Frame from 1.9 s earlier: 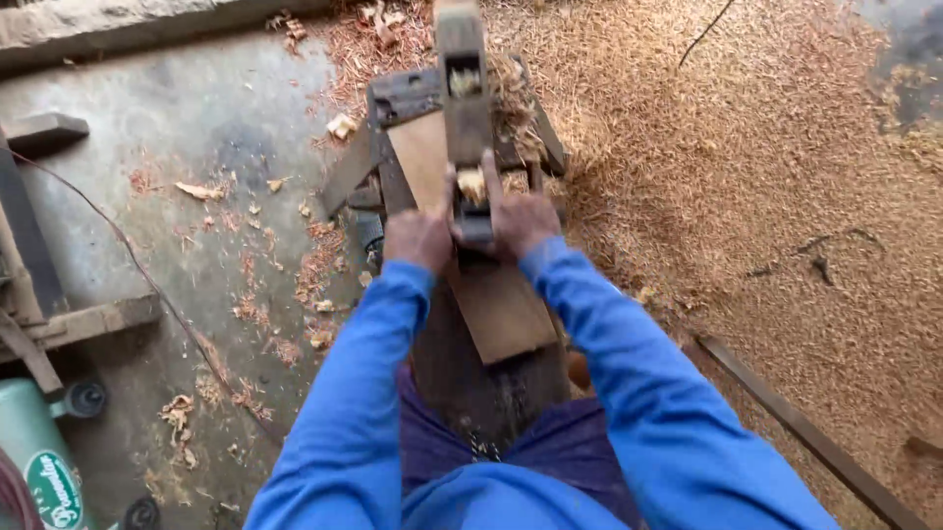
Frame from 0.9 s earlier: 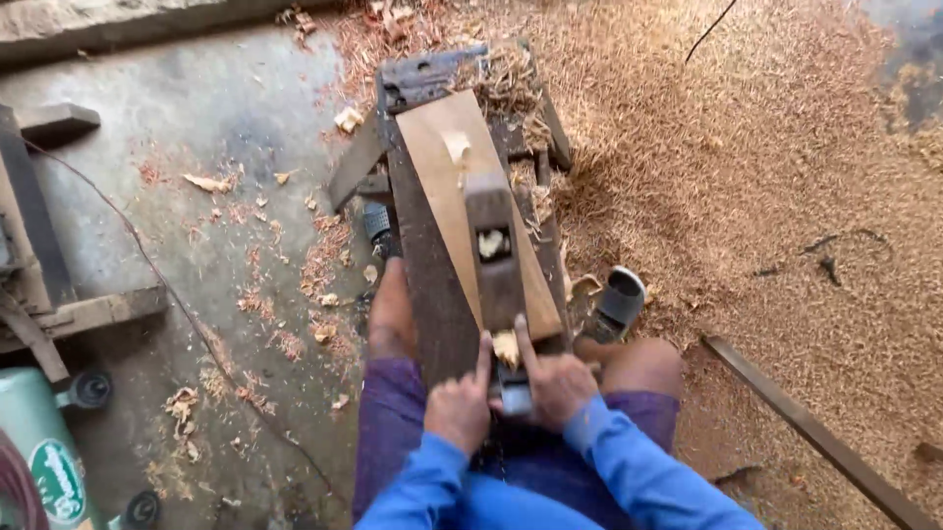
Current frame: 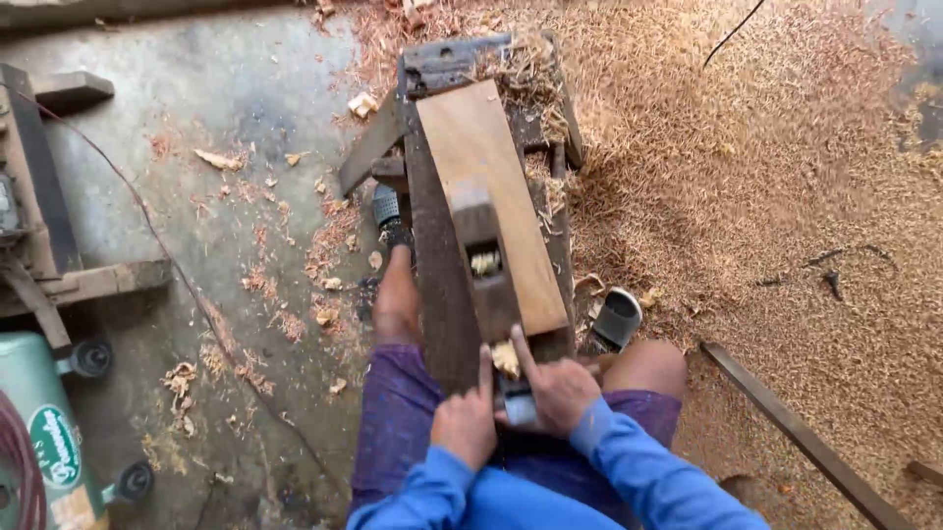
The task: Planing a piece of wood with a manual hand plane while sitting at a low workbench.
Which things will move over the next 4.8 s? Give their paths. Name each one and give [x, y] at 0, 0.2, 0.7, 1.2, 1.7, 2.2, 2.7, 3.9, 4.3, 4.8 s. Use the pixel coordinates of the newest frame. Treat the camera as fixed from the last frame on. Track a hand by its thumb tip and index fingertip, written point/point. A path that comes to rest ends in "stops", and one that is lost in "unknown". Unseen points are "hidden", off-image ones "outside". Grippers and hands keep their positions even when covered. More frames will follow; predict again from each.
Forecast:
wooden hand plane: [495, 306] [461, 174] [450, 106] [480, 209] [472, 110] [525, 245] [524, 262] [644, 256] [637, 261] [638, 265]
light wooden board: [500, 206] [500, 206] [500, 206] [500, 206] [500, 206] [500, 206] [500, 206] [489, 172] [491, 177] [494, 184]
left hand: [491, 399]/[477, 335] [460, 280]/[446, 209] [447, 207]/[432, 144] [448, 290]/[457, 233] [448, 201]/[458, 146] [518, 305]/[514, 276] [493, 222]/[479, 199] [504, 279]/[325, 222] [510, 287]/[332, 213] [507, 291]/[337, 222]
right hand: [497, 404]/[520, 311] [479, 269]/[486, 186] [445, 213]/[471, 126] [488, 286]/[497, 211] [457, 205]/[485, 136] [526, 313]/[536, 270] [505, 326]/[548, 275] [668, 287]/[647, 287] stops

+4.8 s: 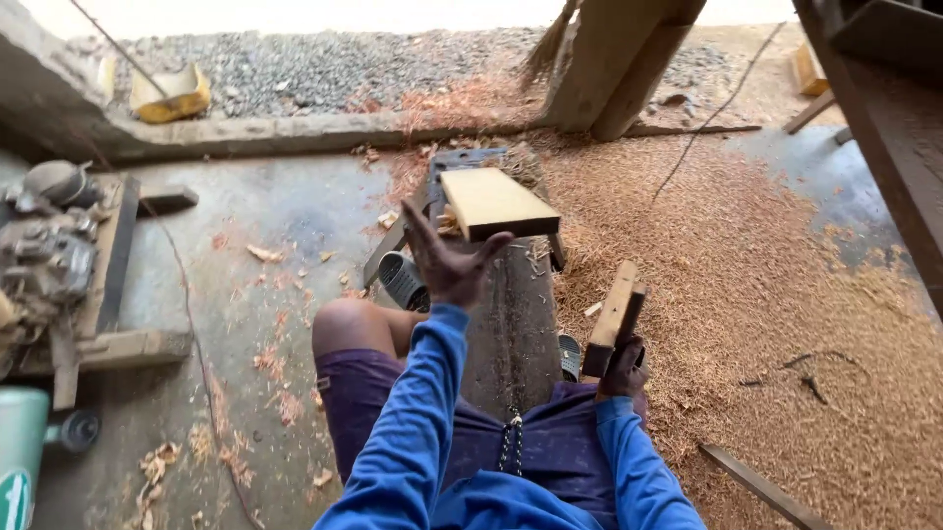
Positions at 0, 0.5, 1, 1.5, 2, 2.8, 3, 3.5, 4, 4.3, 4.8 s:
wooden hand plane: [613, 319] [612, 315] [615, 317] [613, 315] [613, 315] [494, 306] [487, 312] [485, 307] [480, 289] [453, 200] [488, 287]
light wooden board: [495, 203] [499, 198] [503, 204] [498, 206] [497, 220] [494, 245] stops
left hand: [505, 239]/[400, 199] [502, 236]/[394, 200] [503, 241]/[397, 203] [494, 244]/[392, 204] [497, 278]/[439, 233] [459, 323]/[450, 297] [490, 349]/[489, 338] [461, 341]/[462, 311] [475, 363]/[465, 317] [444, 252]/[440, 217] [475, 375]/[470, 318]
right hand: [642, 339]/[621, 344] [638, 335]/[618, 344] [641, 336]/[619, 345] [636, 336]/[612, 342] [634, 339]/[612, 345] [501, 383]/[512, 351] [489, 392]/[501, 361] [481, 390]/[504, 322] [475, 361]/[500, 297] [447, 246]/[469, 197] [476, 359]/[503, 281]

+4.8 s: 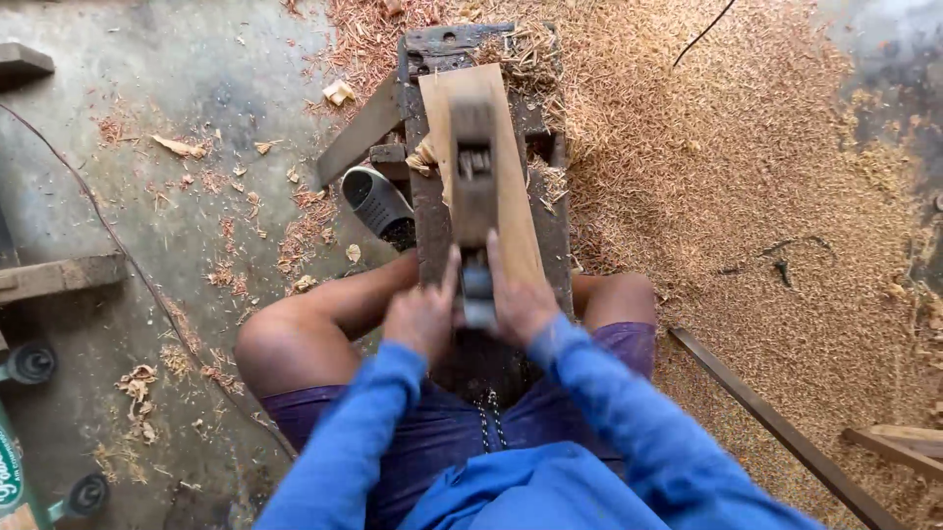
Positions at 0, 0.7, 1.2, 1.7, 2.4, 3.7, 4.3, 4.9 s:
wooden hand plane: [474, 213] [424, 48] [428, 5] [476, 260] [447, 5] [469, 259] [459, 168] [448, 38]
left hand: [459, 317]/[450, 251] [394, 135]/[399, 72] [391, 80]/[405, 25] [458, 357]/[451, 296] [407, 95]/[423, 39] [452, 350]/[458, 297] [430, 283]/[445, 227] [428, 129]/[428, 70]
right hand: [463, 315]/[500, 226] [439, 131]/[447, 49] [432, 91]/[452, 3] [465, 353]/[504, 275] [439, 107]/[461, 19] [461, 351]/[495, 271] [437, 289]/[478, 196] [434, 142]/[481, 55]

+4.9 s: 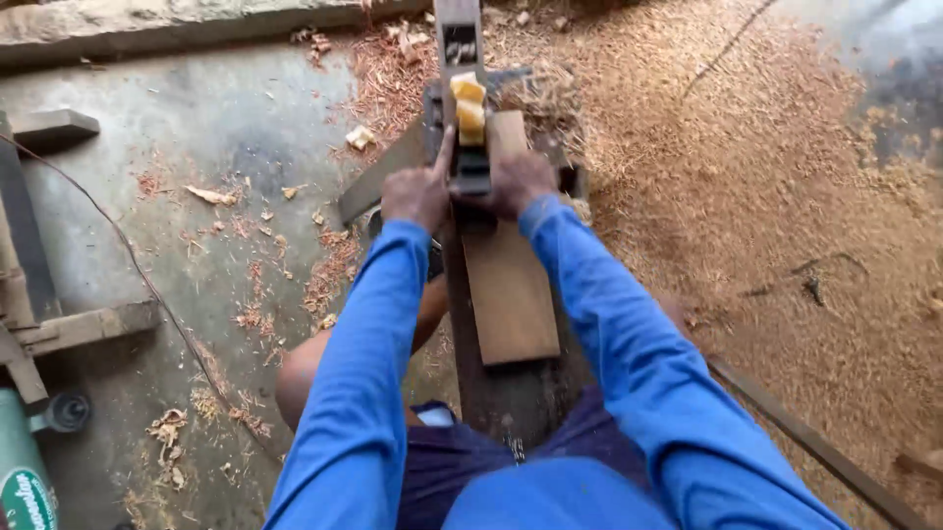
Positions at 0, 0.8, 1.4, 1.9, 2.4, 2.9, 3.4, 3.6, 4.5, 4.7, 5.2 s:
wooden hand plane: [466, 96] [477, 73] [522, 285] [478, 56] [521, 293] [469, 78] [510, 307] [508, 289] [544, 305] [537, 283] [502, 81]
left hand: [447, 181]/[447, 126] [451, 153]/[445, 137] [498, 383]/[497, 319] [443, 140]/[457, 94] [493, 388]/[496, 328] [458, 168]/[450, 109] [487, 399]/[487, 338] [485, 382]/[485, 320] [514, 400]/[514, 335] [510, 384]/[505, 314] [467, 176]/[474, 124]
right hand: [453, 193]/[497, 110] [460, 158]/[502, 78] [501, 387]/[546, 307] [462, 147]/[503, 65] [506, 395]/[543, 316] [457, 174]/[491, 96] [497, 404]/[534, 322] [501, 383]/[530, 300] [522, 401]/[565, 321] [514, 380]/[555, 295] [485, 178]/[519, 107]

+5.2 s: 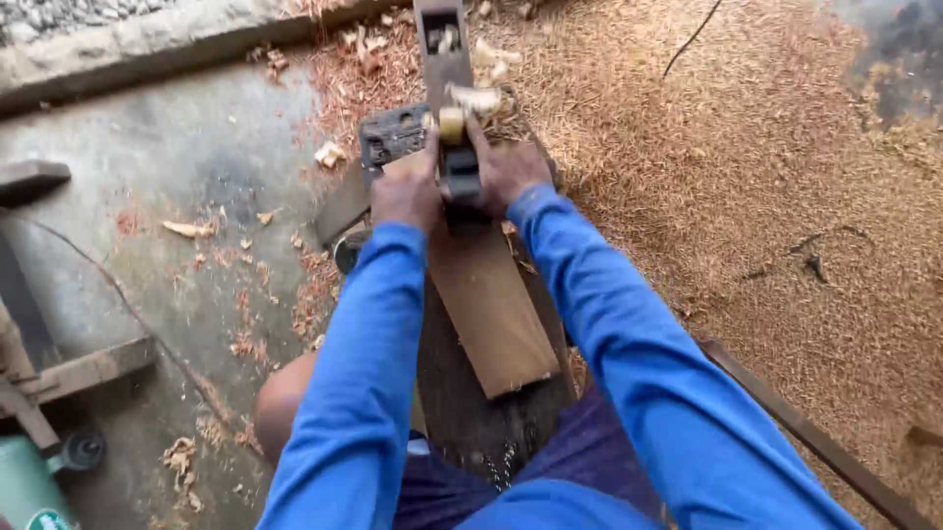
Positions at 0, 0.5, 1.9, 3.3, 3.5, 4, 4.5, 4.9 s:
wooden hand plane: [451, 91] [541, 310] [410, 71] [377, 51] [394, 69] [497, 314] [417, 66] [507, 318]
left hand: [431, 193]/[430, 139] [528, 416]/[515, 348] [399, 163]/[396, 110] [385, 159]/[370, 97] [387, 171]/[381, 112] [488, 408]/[478, 348] [401, 159]/[400, 102] [492, 407]/[482, 345]
right hand: [446, 197]/[473, 116] [530, 420]/[559, 324] [430, 168]/[446, 128] [402, 155]/[397, 71] [406, 171]/[410, 86] [499, 414]/[516, 327] [430, 159]/[441, 101] [503, 410]/[526, 359]

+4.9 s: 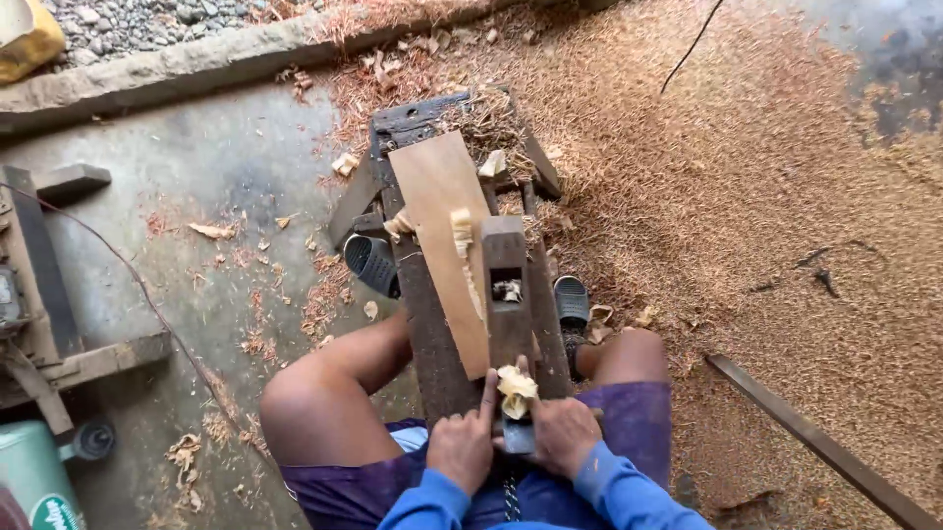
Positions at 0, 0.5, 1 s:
wooden hand plane: [510, 334] [426, 81] [524, 329]
left hand: [492, 423]/[484, 361] [407, 154]/[414, 101] [521, 433]/[504, 365]
right hand: [503, 426]/[528, 376] [433, 157]/[448, 98] [521, 435]/[541, 356]

